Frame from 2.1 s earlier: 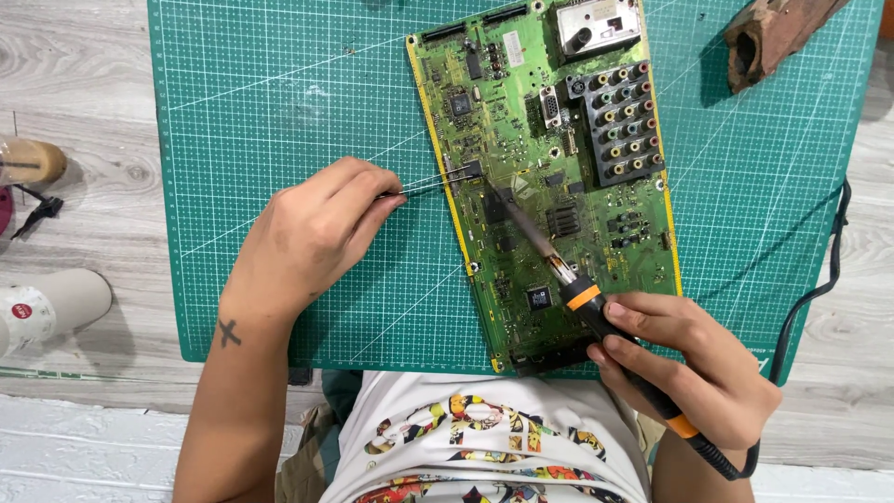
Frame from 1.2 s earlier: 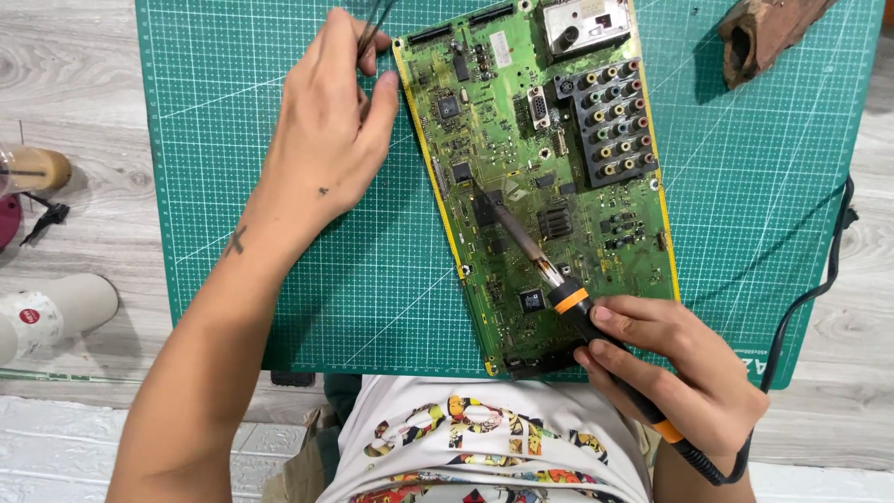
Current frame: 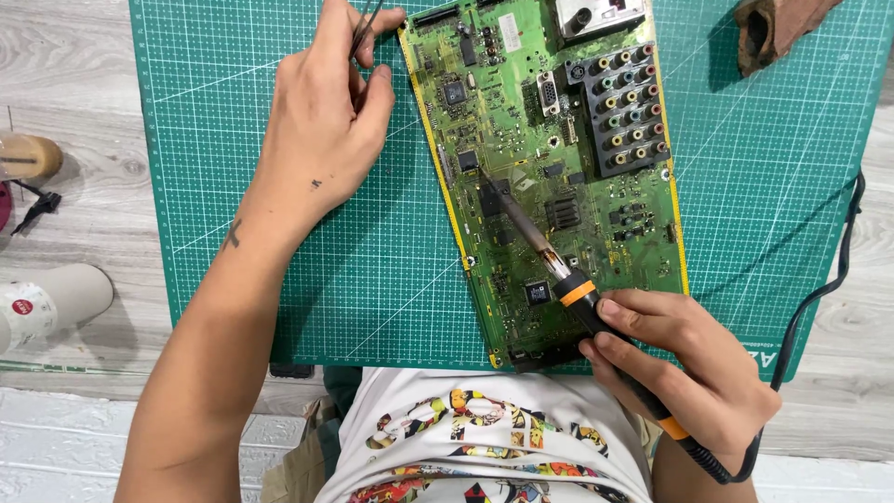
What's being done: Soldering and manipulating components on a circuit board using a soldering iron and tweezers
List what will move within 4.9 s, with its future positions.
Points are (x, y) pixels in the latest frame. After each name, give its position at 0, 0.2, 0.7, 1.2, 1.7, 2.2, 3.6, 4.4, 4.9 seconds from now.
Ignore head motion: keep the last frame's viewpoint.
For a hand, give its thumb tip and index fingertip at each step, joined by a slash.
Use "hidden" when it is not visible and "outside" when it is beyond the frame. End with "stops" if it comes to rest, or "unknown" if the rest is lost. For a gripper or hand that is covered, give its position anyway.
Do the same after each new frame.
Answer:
left hand: (375, 70)/(360, 66) (377, 69)/(358, 70) (377, 73)/(366, 60) (377, 71)/(368, 64) (378, 78)/(371, 56) (377, 78)/(382, 42) (375, 76)/(393, 35) stops
right hand: (585, 347)/(593, 340) (583, 344)/(593, 338) (583, 342)/(591, 335) (582, 342)/(589, 335) (581, 344)/(589, 337) (580, 341)/(587, 337) (578, 336)/(585, 335) stops

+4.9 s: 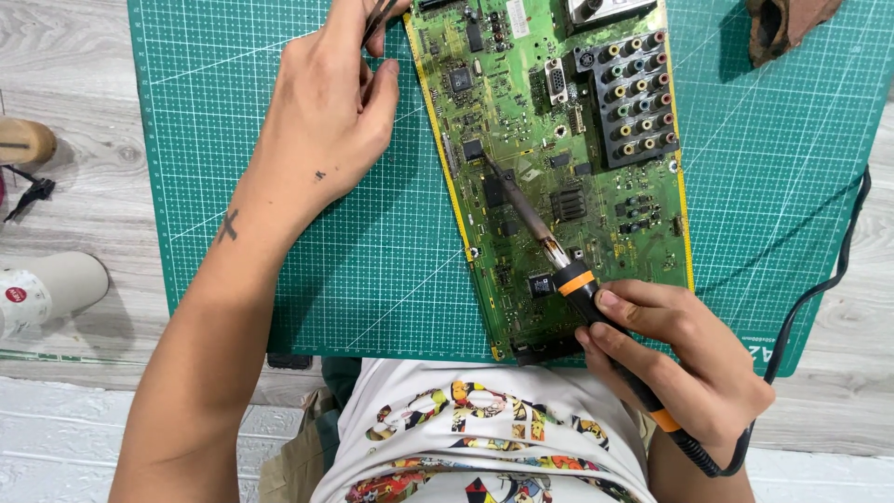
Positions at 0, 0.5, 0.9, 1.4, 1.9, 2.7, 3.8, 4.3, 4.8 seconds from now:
black and orange soldering iron: (580, 286) (580, 287) (579, 286) (578, 286) (579, 285) (603, 289) (583, 287) stops
metal tweezers: (374, 20) (375, 20) (375, 22) (378, 21) (378, 19) (376, 16) (389, 14) stops
left hand: (384, 65)/(398, 12) (382, 67)/(399, 8) (382, 65)/(400, 8) (385, 65)/(398, 7) (382, 66)/(392, 20) (376, 62)/(387, 30) (385, 64)/(376, 56) stops
right hand: (582, 327)/(591, 329) (583, 323)/(591, 324) (583, 325)/(593, 325) (585, 324)/(595, 321) (578, 325)/(592, 328) (616, 330)/(639, 332) (584, 330)/(601, 331) stops

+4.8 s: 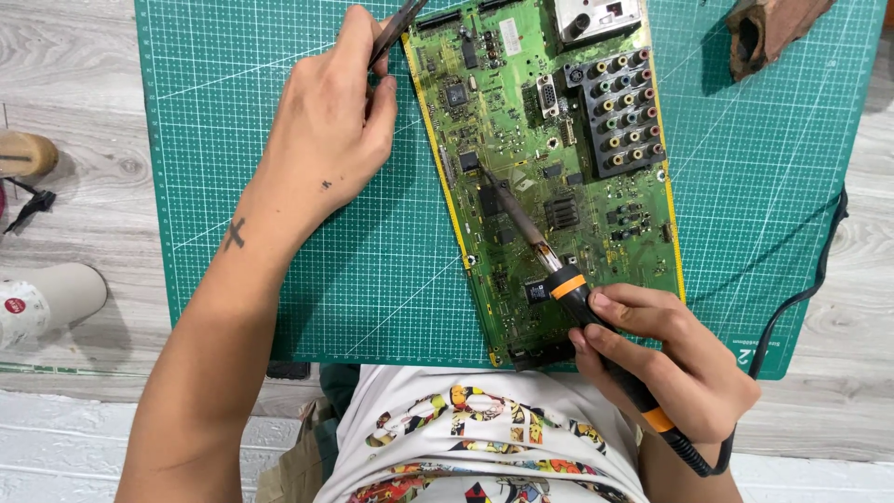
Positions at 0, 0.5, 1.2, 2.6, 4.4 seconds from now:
black and orange soldering iron: (571, 291) (570, 291) (571, 291) (567, 288) outside
metal tweezers: (393, 28) (393, 28) (398, 25) (399, 26) outside
left hand: (384, 79)/(376, 72) (381, 78)/(373, 75) (382, 82)/(374, 76) (383, 84)/(378, 77) outside
right hand: (575, 331)/(591, 335) (572, 333)/(584, 334) (574, 329)/(590, 330) (569, 324)/(585, 328) outside

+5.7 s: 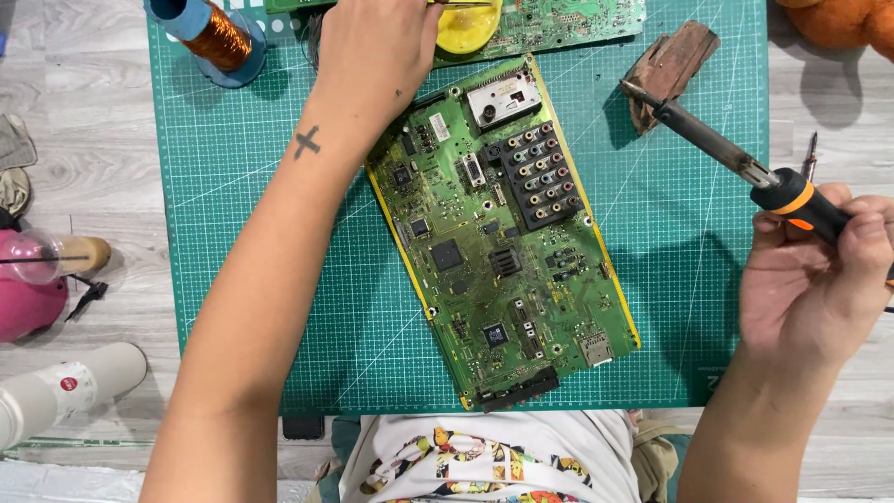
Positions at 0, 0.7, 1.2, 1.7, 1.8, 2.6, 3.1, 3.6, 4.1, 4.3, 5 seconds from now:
black and orange soldering iron: (796, 200) (742, 245) (662, 293) (584, 286) (568, 282) (555, 278) (556, 275) (555, 273) (559, 281) (554, 283) (547, 291)
metal tweezers: (444, 4) (390, 133) (377, 220) (373, 217) (373, 217) (371, 214) (370, 213) (367, 215) (332, 160) (311, 135) (328, 132)
left hand: (432, 7)/outside (379, 134)/(382, 130) (357, 219)/(365, 214) (355, 217)/(362, 208) (356, 217)/(362, 208) (355, 217)/(363, 207) (354, 216)/(362, 206) (350, 217)/(357, 207) (316, 170)/(327, 159) (299, 153)/(309, 156) (331, 150)/(337, 164)
right hand: (865, 217)/(849, 218) (807, 260)/(801, 253) (718, 307)/(715, 296) (627, 298)/(636, 293) (607, 297)/(617, 291) (587, 289)/(602, 290) (587, 288)/(603, 286) (589, 287)/(605, 285) (592, 295)/(608, 295) (587, 297)/(603, 296) (577, 306)/(592, 306)

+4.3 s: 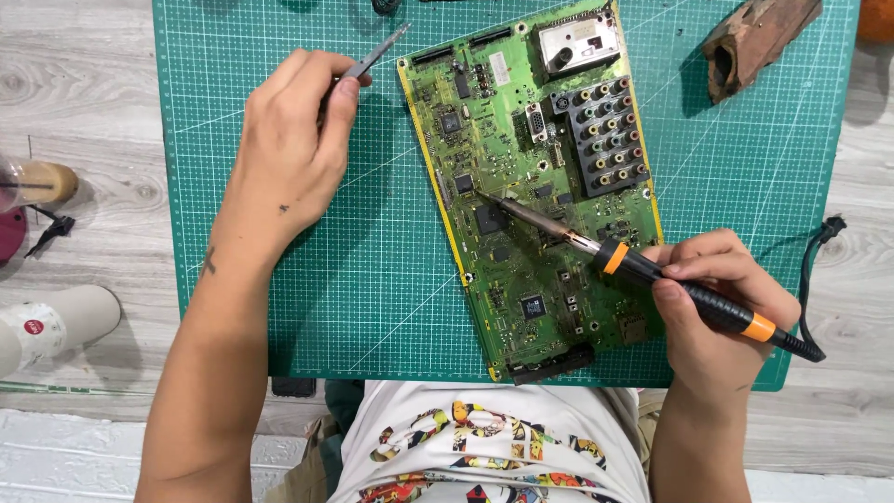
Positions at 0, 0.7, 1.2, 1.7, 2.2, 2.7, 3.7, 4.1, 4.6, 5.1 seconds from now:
black and orange soldering iron: (620, 261) (613, 269) (598, 286) (589, 293) (587, 290) stops
left hand: (354, 82)/(360, 89) (384, 84)/(385, 103) (382, 77)/(405, 63) (383, 75)/(403, 61) (382, 75)/(405, 64) (381, 76)/(405, 70) stops
right hand: (660, 279)/(674, 278) (648, 288)/(663, 289) (624, 313)/(639, 317) (611, 320)/(624, 324) (609, 319)/(620, 319) (605, 321)/(617, 320) (603, 322)/(614, 323) stops

